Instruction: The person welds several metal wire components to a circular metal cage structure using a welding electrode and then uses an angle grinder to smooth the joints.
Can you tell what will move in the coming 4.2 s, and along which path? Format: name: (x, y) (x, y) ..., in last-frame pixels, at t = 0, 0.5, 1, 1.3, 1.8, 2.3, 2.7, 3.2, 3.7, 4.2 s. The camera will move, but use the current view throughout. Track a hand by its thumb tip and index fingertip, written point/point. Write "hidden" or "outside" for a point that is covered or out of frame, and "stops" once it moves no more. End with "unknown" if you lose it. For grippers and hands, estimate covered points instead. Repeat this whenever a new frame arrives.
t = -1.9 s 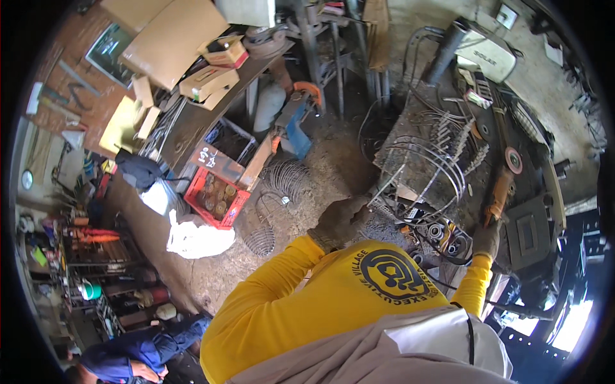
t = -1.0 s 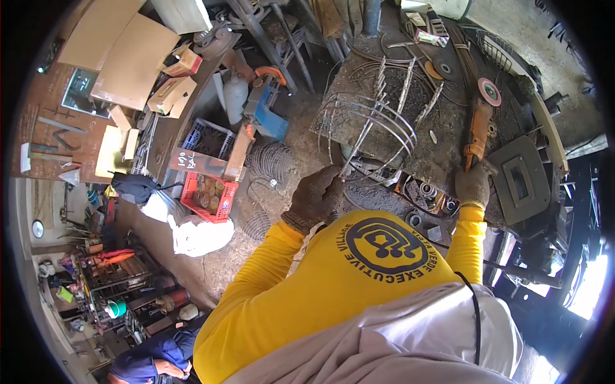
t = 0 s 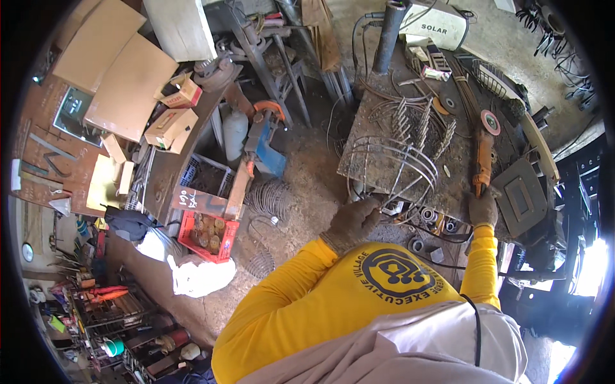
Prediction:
short straight metal rod: (400, 193) (393, 180) (386, 167) (392, 178) (401, 198) (397, 189) (396, 179) (409, 174) (411, 175) (411, 181)
left hand: (379, 214)/(379, 204) (368, 211)/(370, 203) (368, 196)/(371, 186) (370, 198)/(374, 187) (378, 208)/(381, 198) (377, 208)/(377, 197) (378, 202)/(378, 185) (398, 196)/(395, 182) (397, 206)/(399, 186) (404, 203)/(398, 187)
right hand: (471, 193)/(484, 190) (471, 194)/(481, 191) (462, 188)/(465, 186) (463, 190)/(465, 187) (465, 186)/(472, 186) (463, 186)/(481, 173) (423, 194)/(432, 171) (420, 209)/(425, 188) stops

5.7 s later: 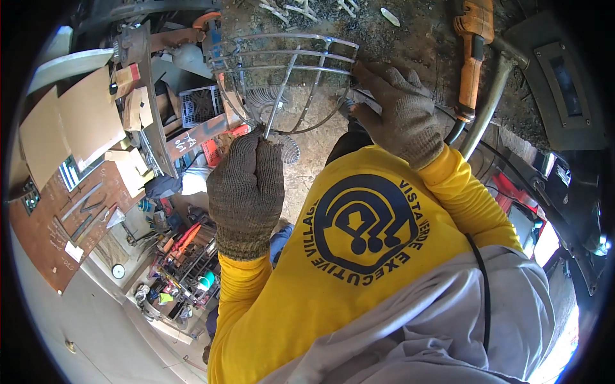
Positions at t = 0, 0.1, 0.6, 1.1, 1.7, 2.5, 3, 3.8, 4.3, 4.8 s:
short straight metal rod: (281, 92) (280, 92) (283, 94) (284, 92) (278, 85) (284, 94) (284, 95) (282, 94) (281, 80) (278, 94)
left hand: (268, 145)/(260, 130) (268, 146)/(260, 130) (276, 145)/(266, 134) (276, 147)/(266, 134) (272, 142)/(262, 124) (275, 148)/(264, 127) (276, 146)/(267, 127) (275, 138)/(266, 120) (277, 122)/(258, 104) (283, 125)/(265, 113)
right hand: (365, 106)/(360, 66) (365, 106)/(360, 65) (365, 106)/(359, 66) (364, 106)/(359, 65) (365, 106)/(359, 65) (365, 106)/(357, 68) (364, 106)/(359, 66) (438, 155)/(459, 121) (550, 200)/(554, 211) (569, 197)/(568, 202)

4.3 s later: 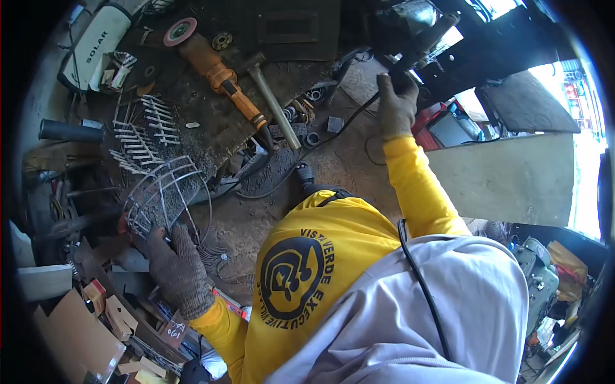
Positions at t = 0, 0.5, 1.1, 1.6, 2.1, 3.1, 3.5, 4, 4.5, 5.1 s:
short straight metal rod: (162, 204) (162, 209) (163, 210) (165, 212) (165, 212) (168, 219) (167, 213) (166, 212) (167, 210) (168, 219)
welding electrode holder with electrode: (415, 53) (427, 49) (280, 29) (253, 78) (246, 94) (242, 100) (249, 85) (245, 98) stops
left hand: (176, 229)/(164, 229) (175, 223)/(167, 228) (179, 233)/(169, 234) (182, 241)/(169, 239) stops
right hand: (382, 74)/(403, 74) (391, 53)/(402, 55) (307, 74)/(292, 52) (294, 106)/(278, 86) (285, 117)/(266, 99) (278, 125)/(262, 112) (283, 120)/(266, 107) (284, 123)/(263, 104) (284, 124)/(264, 102) (282, 129)/(263, 107)

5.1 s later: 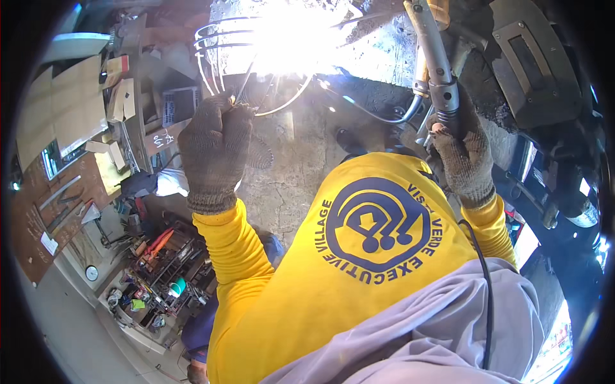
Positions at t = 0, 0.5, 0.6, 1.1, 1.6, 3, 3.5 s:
short straight metal rod: (246, 79) (252, 69) (252, 67) (252, 66) hidden (253, 66) hidden
welding electrode holder with electrode: (437, 65) (463, 64) (450, 64) (438, 67) stops
left hand: (242, 109)/(232, 100) (244, 108)/(233, 96) (245, 109)/(232, 97) (243, 109)/(232, 96) (232, 115)/(221, 108) (246, 108)/(233, 97) (243, 107)/(232, 103)
right hand: (435, 127)/(443, 89) (449, 126)/(459, 85) (446, 127)/(455, 86) (438, 128)/(444, 83) (434, 130)/(434, 105) (436, 127)/(444, 86) (435, 128)/(445, 85)

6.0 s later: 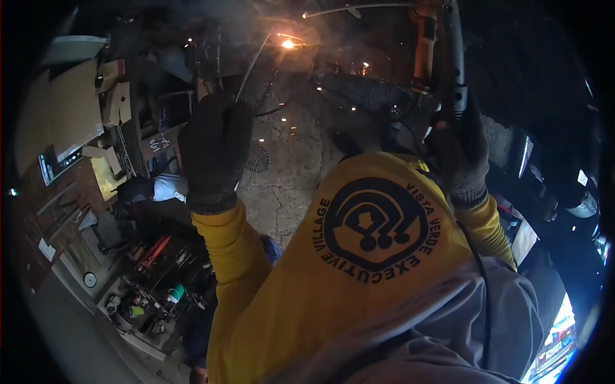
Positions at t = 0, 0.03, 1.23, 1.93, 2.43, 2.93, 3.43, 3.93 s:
short straight metal rod: (252, 67) (252, 66) (250, 61) (229, 82) (217, 96) (192, 74) (194, 22) (225, 9)
welding electrode holder with electrode: (455, 65) (455, 65) (459, 65) (316, 72) (180, 184) (176, 138) (159, 87) (178, 83)
metal-handled hammer: (446, 100) (446, 100) (446, 100) (446, 100) (446, 100) (456, 68) (448, 69) (440, 126)
left hand: (241, 110)/(234, 94) (241, 110)/(234, 95) (237, 104)/(229, 94) (287, 163)/(286, 139) (244, 163)/(238, 144) (204, 151)/(209, 124) (187, 98)/(202, 76) (208, 91)/(220, 73)
right hand: (439, 122)/(453, 85) (439, 123)/(453, 86) (444, 124)/(459, 86) (324, 158)/(345, 85) (225, 225)/(218, 165) (427, 79)/(461, 73) (446, 80)/(454, 75) (406, 145)/(436, 131)

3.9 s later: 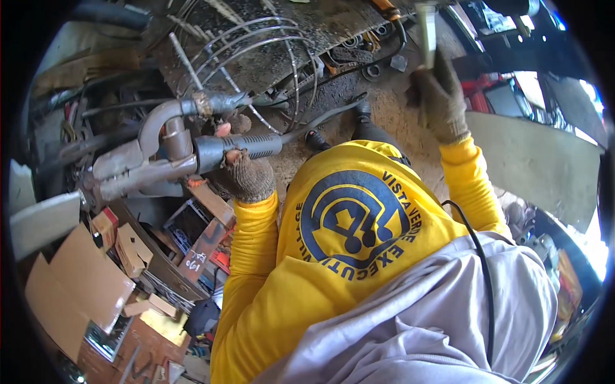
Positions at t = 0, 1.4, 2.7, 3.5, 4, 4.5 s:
short straight metal rod: (187, 63) (182, 66) (177, 65) (219, 81) (216, 110) (178, 145)
welding electrode holder with electrode: (183, 161) (180, 163) (168, 155) (229, 194) (221, 216) (177, 220)
metal-handled hammer: (427, 34) (348, 56) (363, 39) (358, 37) stops
left hand: (222, 146)/(218, 131) (217, 150)/(217, 132) (204, 149)/(201, 131) (289, 188)/(248, 170) (263, 217)/(240, 189) (209, 225)/(200, 202)
right hand: (418, 67)/(423, 45) (372, 98)/(381, 66) (369, 55)/(368, 37) (388, 139)/(360, 115) (299, 127)/(280, 139) (230, 180)/(226, 171)

